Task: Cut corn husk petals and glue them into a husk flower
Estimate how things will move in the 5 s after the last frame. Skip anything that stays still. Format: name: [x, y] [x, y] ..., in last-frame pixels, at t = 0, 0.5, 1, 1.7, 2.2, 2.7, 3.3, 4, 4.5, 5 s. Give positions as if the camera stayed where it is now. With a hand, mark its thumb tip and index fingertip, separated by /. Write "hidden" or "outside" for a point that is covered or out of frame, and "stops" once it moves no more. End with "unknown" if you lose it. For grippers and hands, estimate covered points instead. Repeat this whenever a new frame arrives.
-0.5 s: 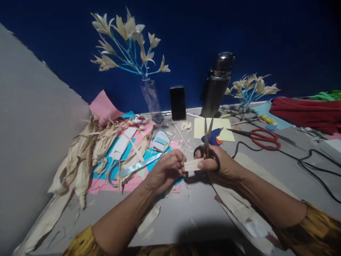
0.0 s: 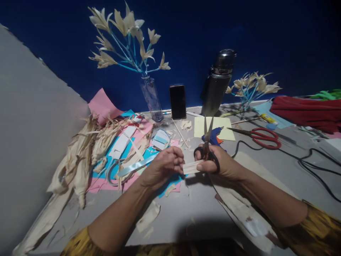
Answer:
black-handled scissors: [207, 144] [209, 143] [210, 141] [207, 145] [204, 146] [202, 145] [210, 139] [204, 146] [200, 151] [202, 148]
small corn husk petal piece: [192, 167] [193, 167] [193, 165] [191, 164] [190, 169] [187, 167] [190, 165] [191, 163] [190, 170] [190, 174]
left hand: [180, 159]/[180, 159] [181, 162]/[175, 167] [183, 166]/[176, 168] [188, 166]/[183, 167] [194, 171]/[181, 171] [197, 170]/[185, 170] [191, 163]/[183, 167] [190, 161]/[186, 166] [192, 168]/[187, 170] [187, 174]/[186, 173]
right hand: [196, 169]/[199, 160] [196, 167]/[200, 158] [196, 164]/[199, 156] [194, 170]/[197, 160] [198, 172]/[198, 164] [193, 165]/[192, 155] [199, 159]/[199, 155] [191, 169]/[194, 157] [191, 174]/[194, 165] [192, 171]/[195, 163]

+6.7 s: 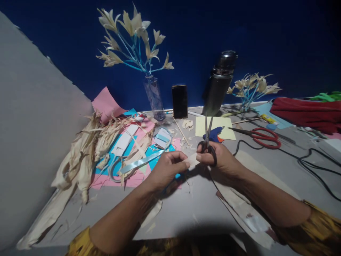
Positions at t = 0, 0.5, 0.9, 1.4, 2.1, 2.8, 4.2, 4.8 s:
black-handled scissors: [207, 142] [209, 141] [210, 141] [207, 142] [202, 147] [204, 144] [203, 147] [208, 140]
left hand: [195, 164]/[188, 168] [197, 162]/[190, 164] [192, 161]/[190, 166] [197, 167]/[188, 166] [197, 162]/[190, 168] [196, 161]/[189, 167] [203, 173]/[195, 179] [195, 166]/[190, 167]
right hand: [195, 158]/[199, 153] [196, 158]/[200, 151] [196, 157]/[202, 151] [196, 162]/[200, 153] [194, 166]/[195, 157] [194, 163]/[198, 155] [198, 162]/[200, 156] [196, 156]/[199, 150]

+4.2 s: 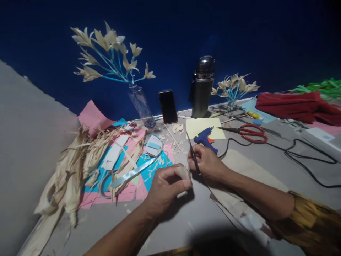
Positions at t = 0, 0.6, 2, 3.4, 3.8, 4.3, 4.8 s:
black-handled scissors: [192, 151] [196, 144] [185, 157] [183, 169] [183, 170] [185, 168] [195, 145]
small corn husk petal piece: [183, 174] [179, 164] [168, 157] [155, 152] [154, 152] [155, 152] [181, 165]
left hand: [191, 179]/[185, 186] [185, 172]/[181, 174] [163, 154]/[157, 159] [160, 154]/[156, 159] [158, 154]/[155, 158] [158, 153]/[154, 157] [181, 164]/[174, 160]
right hand: [189, 167]/[190, 161] [185, 162]/[189, 154] [182, 169]/[182, 170] [183, 186]/[195, 186] [183, 187]/[199, 185] [183, 183]/[199, 184] [184, 162]/[189, 163]

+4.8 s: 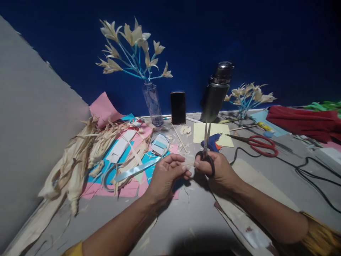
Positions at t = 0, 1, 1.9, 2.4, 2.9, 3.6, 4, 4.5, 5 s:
black-handled scissors: [206, 149] [185, 169] [186, 170] [186, 169] [200, 154] [200, 155] [202, 153] [204, 151] [188, 162]
small corn husk petal piece: [189, 167] [176, 156] [174, 154] [175, 155] [186, 165] [187, 171] [187, 168] [190, 172] [178, 160]
left hand: [190, 166]/[182, 162] [179, 158]/[172, 161] [177, 158]/[170, 162] [177, 158]/[171, 162] [186, 164]/[179, 165] [189, 165]/[183, 169] [187, 166]/[182, 169] [190, 174]/[186, 174] [179, 157]/[174, 161]
right hand: [193, 165]/[198, 166] [181, 181]/[191, 188] [180, 182]/[194, 192] [180, 182]/[194, 192] [186, 169]/[189, 165] [186, 172]/[191, 168] [187, 168]/[191, 165] [192, 168]/[194, 163] [185, 174]/[188, 185]

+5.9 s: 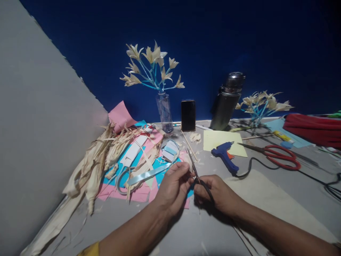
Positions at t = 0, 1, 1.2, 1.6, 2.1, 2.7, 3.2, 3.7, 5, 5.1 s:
black-handled scissors: [197, 176] [198, 177] [198, 177] [211, 161] [213, 163] [226, 158] [201, 174] [199, 181] [200, 184] [200, 184]
small corn husk petal piece: [190, 167] [188, 163] [188, 163] [197, 175] [200, 180] [200, 168] [187, 165] stops
left hand: [191, 165]/[186, 169] [191, 164]/[186, 168] [191, 164]/[186, 169] [195, 170]/[190, 170] [199, 176]/[194, 177] [200, 171]/[198, 173] [188, 164]/[179, 169] [187, 164]/[178, 168] [189, 170]/[184, 173] [188, 171]/[184, 173]
right hand: [190, 188]/[201, 198] [191, 187]/[203, 199] [191, 188]/[205, 201] [201, 172]/[206, 180] [202, 179]/[206, 180] [207, 169]/[210, 166] [198, 188]/[205, 196] [193, 198]/[210, 199] [195, 202]/[209, 208] [195, 202]/[210, 208]

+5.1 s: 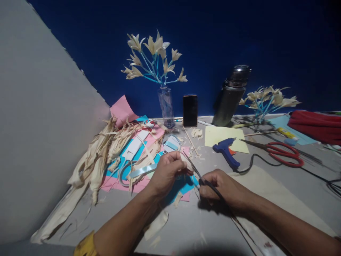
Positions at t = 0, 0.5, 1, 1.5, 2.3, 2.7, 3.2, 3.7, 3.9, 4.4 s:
black-handled scissors: [200, 178] [205, 168] [214, 160] [216, 161] [218, 159] [216, 162] [217, 162] [217, 159] [206, 166] [202, 175]
small corn husk petal piece: [186, 161] [189, 165] [199, 174] [201, 178] [200, 176] [202, 180] [201, 178] [201, 168] [195, 165] [191, 162]
left hand: [189, 165]/[185, 167] [192, 168]/[186, 170] [203, 175]/[198, 173] [201, 169]/[197, 172] [189, 161]/[182, 165] [201, 175]/[192, 178] [201, 174]/[194, 177] [205, 173]/[196, 174] [197, 167]/[189, 168] [194, 165]/[186, 167]
right hand: [195, 195]/[209, 201] [197, 183]/[203, 186] [200, 179]/[205, 172] [201, 181]/[205, 174] [204, 180]/[206, 176] [203, 186]/[207, 180] [203, 185]/[207, 179] [201, 177]/[205, 171] [199, 181]/[204, 186] [200, 192]/[211, 193]

